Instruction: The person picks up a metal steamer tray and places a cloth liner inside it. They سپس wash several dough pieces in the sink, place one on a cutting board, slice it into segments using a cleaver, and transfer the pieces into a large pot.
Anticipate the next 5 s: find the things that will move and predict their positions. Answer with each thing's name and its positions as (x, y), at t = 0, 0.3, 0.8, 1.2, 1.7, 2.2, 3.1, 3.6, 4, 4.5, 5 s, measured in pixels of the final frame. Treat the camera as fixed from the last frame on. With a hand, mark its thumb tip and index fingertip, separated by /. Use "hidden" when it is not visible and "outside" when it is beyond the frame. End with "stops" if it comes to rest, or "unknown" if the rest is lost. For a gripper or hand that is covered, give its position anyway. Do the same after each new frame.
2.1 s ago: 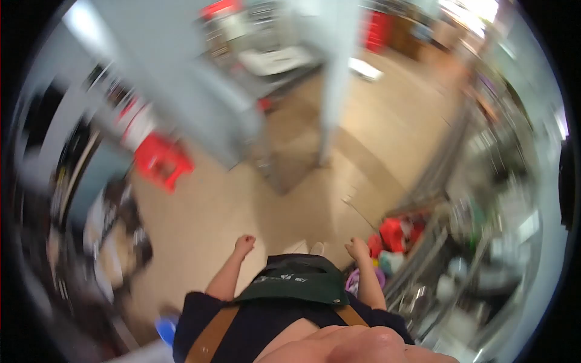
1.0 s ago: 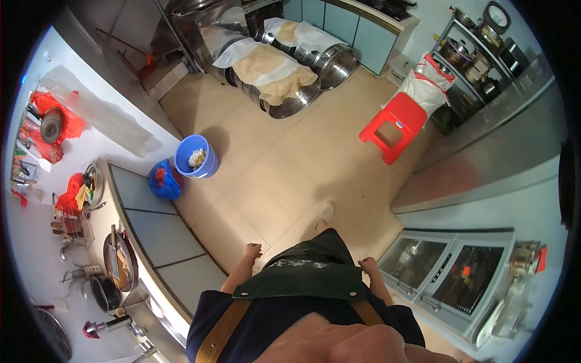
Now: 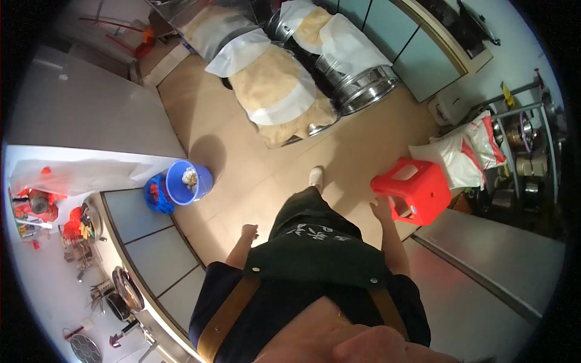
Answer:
perforated metal steamer tray: (367, 89) (367, 89) (367, 89) (363, 94) (371, 104) (381, 124) (272, 211) (288, 209) (313, 230) (314, 222) (309, 216)
beige cloth liner: (265, 80) (265, 80) (265, 80) (265, 80) (265, 80) (265, 80) (265, 80) (265, 80) (262, 81) (262, 84) (243, 55)
left hand: (257, 222)/(257, 227) (268, 166)/(269, 169) (308, 227)/(307, 230) (372, 247)/(370, 253) (389, 256)/(384, 260) (355, 243)/(354, 244) (331, 244)/(339, 237) (325, 238)/(323, 232) (339, 247)/(341, 240) (344, 242)/(350, 238) (340, 239)/(342, 234)
right hand: (368, 204)/(375, 197) (386, 175)/(392, 168) (375, 104)/(372, 98) (360, 92)/(358, 90) (372, 103)/(372, 104) (398, 122)/(396, 116) (312, 180)/(318, 178) (292, 142)/(294, 140) (281, 105)/(280, 105) (278, 110)/(277, 108) (251, 35)/(250, 34)

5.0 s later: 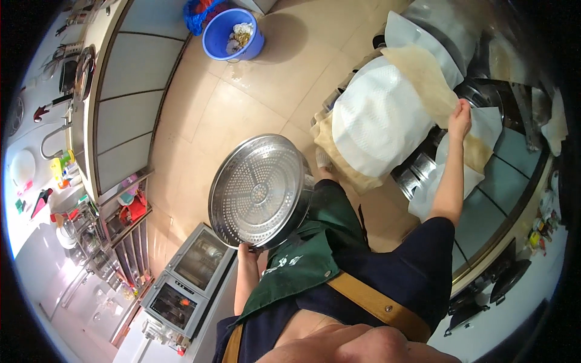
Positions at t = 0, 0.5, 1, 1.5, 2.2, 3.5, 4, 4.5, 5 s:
perforated metal steamer tray: (261, 193) (238, 164) (186, 142) (146, 149) (118, 164) (90, 181) (99, 175) stops
beige cloth liner: (427, 82) (395, 78) (105, 86) (109, 81) (95, 182) (95, 182) (99, 170) (99, 175) (97, 177)
left hand: (250, 244)/(255, 242) (237, 218)/(239, 214) (199, 199)/(199, 191) (169, 192)/(167, 188) (146, 197)/(148, 194) (104, 203)/(107, 208) (101, 182)/(100, 183) (103, 198)/(103, 199) (103, 201)/(103, 200)
right hand: (455, 101)/(457, 98) (426, 42)/(425, 33) unknown

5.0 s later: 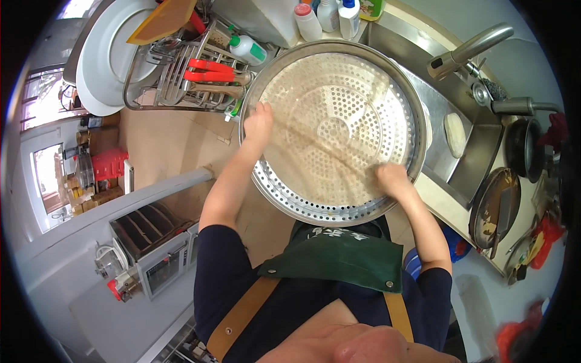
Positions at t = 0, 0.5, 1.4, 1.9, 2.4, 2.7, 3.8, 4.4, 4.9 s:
beige cloth liner: (329, 130) (326, 132) (331, 131) (334, 129) (332, 128) (330, 128) (350, 124) stops
left hand: (264, 119)/(265, 115) (285, 179)/(285, 178) (274, 133)/(273, 124) (307, 83)/(303, 68) (346, 86)/(344, 70) (358, 90)/(357, 72) (414, 88)/(397, 60) (444, 104)/(437, 94) (411, 108)/(415, 113)
right hand: (384, 179)/(382, 177) (388, 131)/(388, 128) (351, 201)/(349, 199) (370, 187)/(372, 176) (383, 147)/(383, 130) (391, 147)/(395, 131) (447, 146)/(450, 138) (480, 81)/(479, 80) (466, 60)/(462, 68)

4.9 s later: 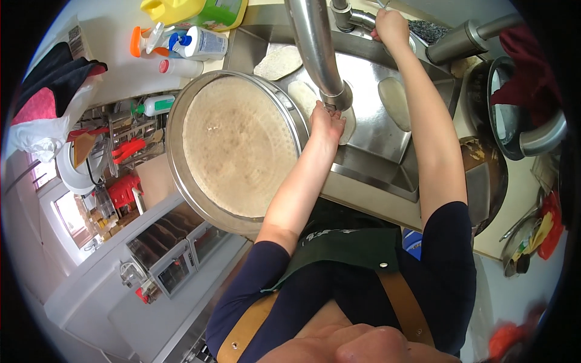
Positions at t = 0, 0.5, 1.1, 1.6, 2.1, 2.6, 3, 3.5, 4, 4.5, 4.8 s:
pale oval dough piece: (346, 125) (346, 125) (346, 125) (339, 112) (343, 104) (351, 98) (341, 108) (336, 90) (348, 98) (355, 109) (350, 108)
left hand: (318, 99)/(330, 100) (326, 90)/(332, 90) (353, 81)/(353, 79) (320, 103)/(319, 101) (326, 85)/(319, 84) (334, 80)/(335, 80) (308, 85)/(326, 80) (327, 86)/(323, 81) (353, 98)/(336, 93) (351, 76)/(340, 76) (329, 71)/(334, 77)
right hand: (375, 11)/(377, 24) (333, 91)/(325, 88) (343, 115)/(359, 109) (336, 119)/(339, 116) (344, 111)/(347, 97) (345, 128)/(363, 91) (354, 108)/(349, 99) (347, 89)/(347, 78) (346, 115)/(350, 94) (345, 134)/(352, 107) (347, 130)/(349, 104)

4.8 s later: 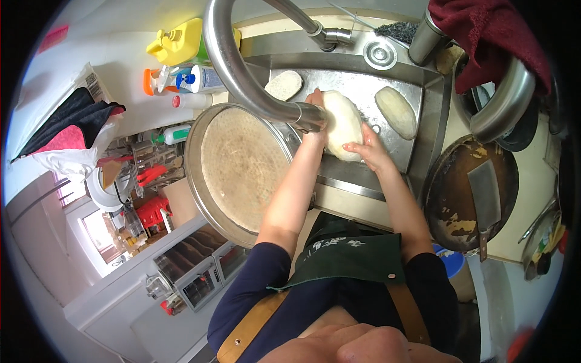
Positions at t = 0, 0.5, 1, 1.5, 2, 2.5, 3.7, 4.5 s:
broad white oval dough piece: (317, 140) (317, 140) (317, 140) (311, 130) (305, 121) (339, 109) (335, 121) (353, 133)
left hand: (323, 91)/(330, 96) (351, 129)/(337, 124) (368, 160)/(360, 152) (345, 181)/(346, 170) (332, 180)/(335, 169) (358, 132)/(357, 113) (298, 106)/(317, 95) (345, 129)/(351, 122)
right hand: (345, 146)/(347, 120) (360, 132)/(359, 119) (387, 134)/(389, 132) (316, 134)/(324, 131) (317, 128)/(322, 124) (357, 126)/(359, 112) (354, 130)/(357, 114) (351, 150)/(363, 112)

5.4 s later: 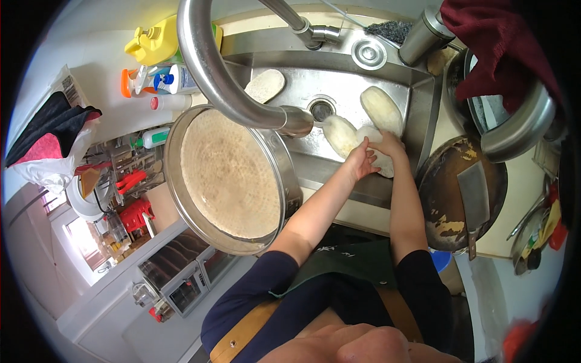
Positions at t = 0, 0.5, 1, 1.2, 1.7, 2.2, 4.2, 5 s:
greyish oval dough piece: (381, 111) (376, 103) (377, 101) (380, 105) (332, 103) (323, 105) (311, 122) (366, 104)
left hand: (363, 135)/(369, 144) (352, 145)/(357, 146) (362, 107)/(365, 108) (366, 98)/(376, 102) (362, 114)/(362, 112) (313, 104)/(301, 105) (289, 113)/(310, 98) (345, 111)/(352, 112)
right hand: (365, 144)/(376, 132) (370, 119)/(386, 86) (373, 116)/(391, 84) (375, 112)/(393, 83) (353, 111)/(362, 89) (345, 113)/(350, 100) (308, 119)/(317, 93) (371, 115)/(373, 101)

